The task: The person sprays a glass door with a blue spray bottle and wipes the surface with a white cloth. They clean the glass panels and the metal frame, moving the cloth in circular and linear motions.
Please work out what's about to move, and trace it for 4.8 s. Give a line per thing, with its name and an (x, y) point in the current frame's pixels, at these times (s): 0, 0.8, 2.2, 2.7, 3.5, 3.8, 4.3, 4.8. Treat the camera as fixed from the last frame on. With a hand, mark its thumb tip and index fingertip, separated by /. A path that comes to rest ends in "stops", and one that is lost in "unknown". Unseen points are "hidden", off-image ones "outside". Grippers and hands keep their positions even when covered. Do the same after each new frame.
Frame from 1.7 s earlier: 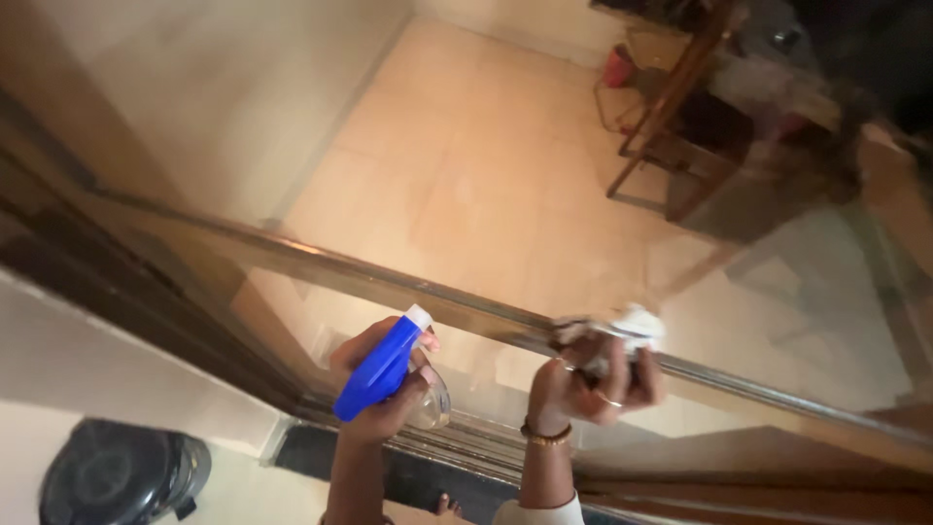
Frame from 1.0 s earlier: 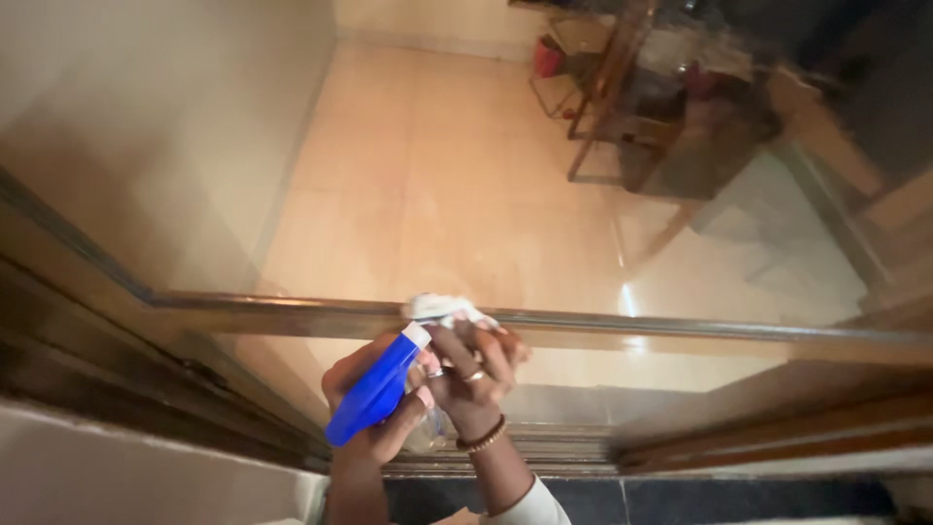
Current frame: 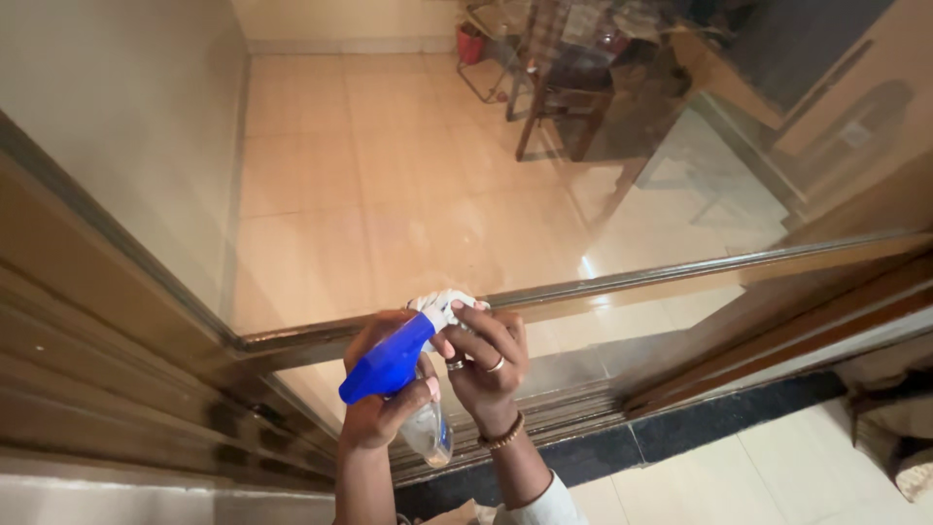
clear spray bottle with blue trigger head: (404, 379) (397, 394) (393, 384) (391, 381) (403, 379) (418, 378) (469, 369) (503, 375)
white cloth: (449, 308) (527, 276) (518, 286) (449, 308) (460, 275) (581, 267) (614, 256) (614, 246)
left hand: (432, 380)/(419, 318) (427, 394)/(376, 318) (423, 376)/(412, 339) (418, 375)/(409, 332) (430, 379)/(426, 340) (441, 382)/(440, 333) (494, 370)/(491, 325) (527, 373)/(520, 330)
right hand: (444, 332)/(446, 329) (530, 301)/(549, 300) (499, 300)/(516, 297) (434, 331)/(442, 326) (464, 295)/(461, 292) (567, 280)/(580, 279) (593, 277)/(609, 272) (598, 264)/(616, 260)

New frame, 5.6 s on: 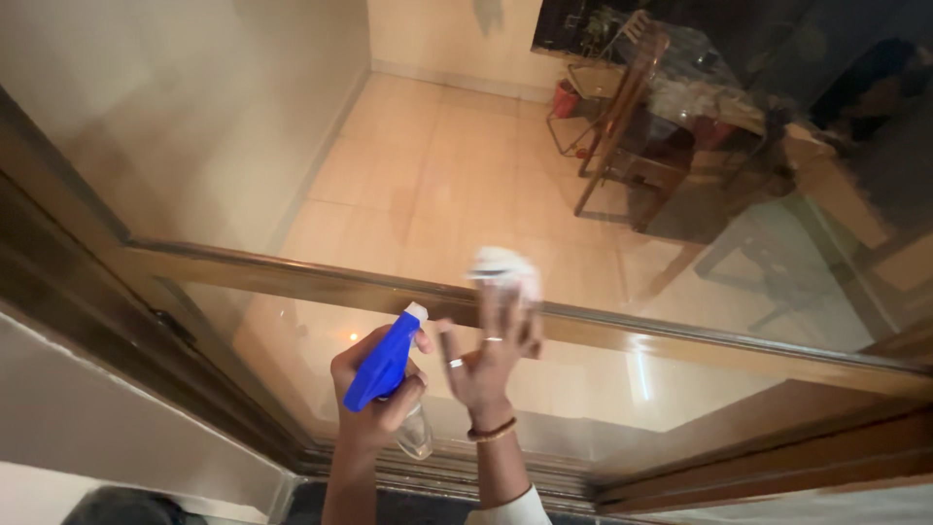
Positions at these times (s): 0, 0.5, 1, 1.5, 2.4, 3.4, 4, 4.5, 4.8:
clear spray bottle with blue trigger head: (392, 376) (353, 364) (309, 352) (265, 330) (243, 329) (320, 339) (332, 347) (328, 351) (310, 345)
white cloth: (504, 273) (476, 279) (416, 258) (370, 273) (454, 288) (430, 276) (486, 285) (514, 285) (439, 281)
left hand: (415, 378)/(419, 340) (378, 369)/(385, 331) (334, 359)/(344, 321) (293, 338)/(300, 294) (279, 334)/(277, 282) (351, 343)/(351, 302) (366, 348)/(364, 301) (358, 351)/(358, 311) (343, 343)/(342, 300)
right hand: (444, 324)/(491, 284) (467, 299)/(481, 292) (421, 283)/(400, 258) (375, 280)/(368, 280) (431, 284)/(459, 297) (418, 304)/(432, 280) (477, 295)/(490, 289) (501, 301)/(498, 281) (414, 289)/(429, 274)

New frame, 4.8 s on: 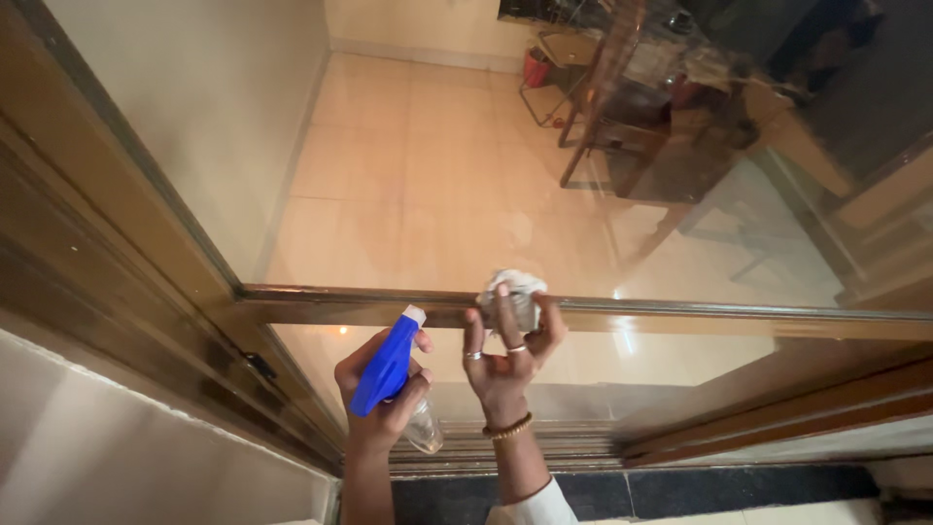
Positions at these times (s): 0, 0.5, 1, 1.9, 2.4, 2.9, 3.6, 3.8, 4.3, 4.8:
clear spray bottle with blue trigger head: (395, 378) (343, 371) (311, 375) (351, 364) (427, 369) (478, 363) (474, 372) (489, 374) (507, 371) (517, 374)
white cloth: (513, 296) (464, 290) (557, 291) (450, 302) (570, 308) (628, 284) (647, 289) (667, 300) (631, 298) (675, 301)
left hand: (426, 371)/(418, 328) (375, 365)/(369, 332) (342, 375)/(336, 329) (380, 370)/(384, 334) (459, 374)/(461, 325) (507, 366)/(507, 326) (502, 377)/(504, 329) (518, 380)/(522, 333) (538, 382)/(543, 335) (546, 377)/(553, 340)
right hand: (485, 305)/(506, 292) (448, 304)/(453, 299) (533, 300)/(547, 292) (445, 309)/(440, 313) (555, 320)/(550, 306) (600, 306)/(613, 287) (629, 304)/(649, 284) (627, 310)/(659, 294) (596, 325)/(611, 295) (613, 312)/(680, 291)

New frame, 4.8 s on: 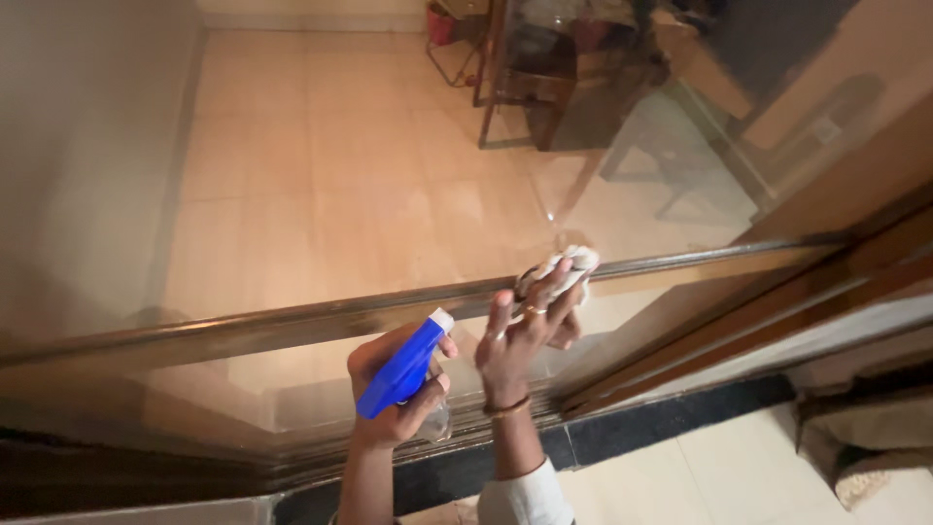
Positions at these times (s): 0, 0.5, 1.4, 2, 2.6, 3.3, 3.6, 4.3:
clear spray bottle with blue trigger head: (410, 376) (467, 345) (531, 345) (513, 339) (543, 352) (626, 335) (624, 337) (610, 326)
white cloth: (563, 271) (578, 262) (642, 254) (611, 258) (717, 241) (728, 229) (686, 245) (752, 232)
left hand: (442, 373)/(443, 334) (494, 345)/(489, 302) (556, 338)/(548, 303) (545, 341)/(536, 297) (574, 353)/(563, 307) (653, 326)/(634, 291) (653, 332)/(633, 290) (637, 333)/(634, 297)
right hand: (503, 292)/(567, 260) (536, 304)/(566, 257) (607, 282)/(624, 247) (588, 269)/(607, 248) (696, 251)/(725, 232) (703, 241)/(732, 220) (666, 261)/(695, 236) (735, 244)/(760, 226)

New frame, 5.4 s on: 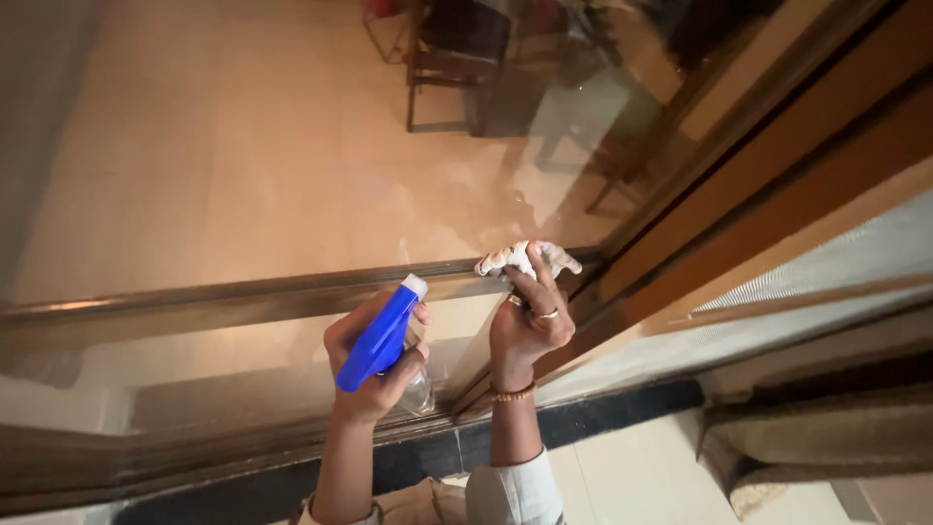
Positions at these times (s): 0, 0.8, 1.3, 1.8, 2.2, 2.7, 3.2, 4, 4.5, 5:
clear spray bottle with blue trigger head: (386, 347) (372, 354) (320, 366) (333, 362) (344, 363) (371, 367) (333, 377) (206, 384) (190, 378) (193, 390)
white cloth: (526, 261) (522, 257) (525, 251) (446, 257) (504, 246) (492, 240) (516, 235) (387, 256) (320, 274) (345, 292)
left hand: (423, 346)/(417, 309) (403, 352)/(404, 323) (355, 362)/(354, 338) (366, 361)/(366, 331) (378, 359)/(377, 333) (404, 356)/(398, 323) (372, 366)/(357, 325) (246, 373)/(229, 324) (232, 375)/(223, 338) (234, 396)/(236, 357)
right hand: (513, 286)/(512, 268) (538, 264)/(558, 253) (531, 268)/(543, 252) (416, 290)/(446, 257) (490, 252)/(504, 249) (478, 258)/(495, 249) (506, 251)/(527, 238) (354, 288)/(378, 268) (325, 304)/(317, 290) (335, 310)/(383, 312)

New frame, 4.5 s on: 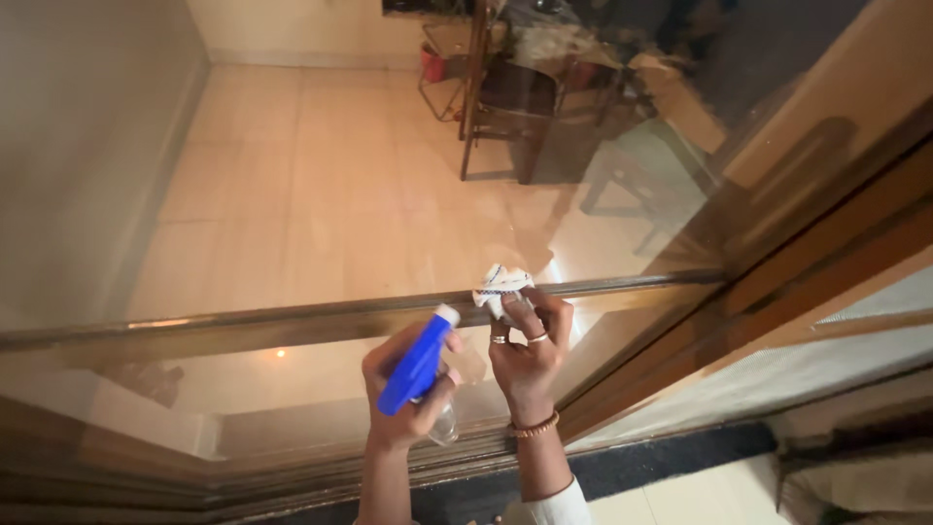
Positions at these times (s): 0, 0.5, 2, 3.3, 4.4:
clear spray bottle with blue trigger head: (423, 373) (433, 382) (494, 376) (285, 399) (258, 410)
white cloth: (503, 287) (540, 300) (546, 267) (408, 309) (515, 302)
left hand: (453, 372)/(449, 339) (463, 388)/(468, 353) (522, 369)/(513, 339) (315, 405)/(316, 373) (293, 416)/(298, 366)
right hand: (502, 314)/(505, 300) (527, 317)/(580, 317) (553, 294)/(560, 260) (396, 318)/(401, 311) (499, 298)/(511, 298)

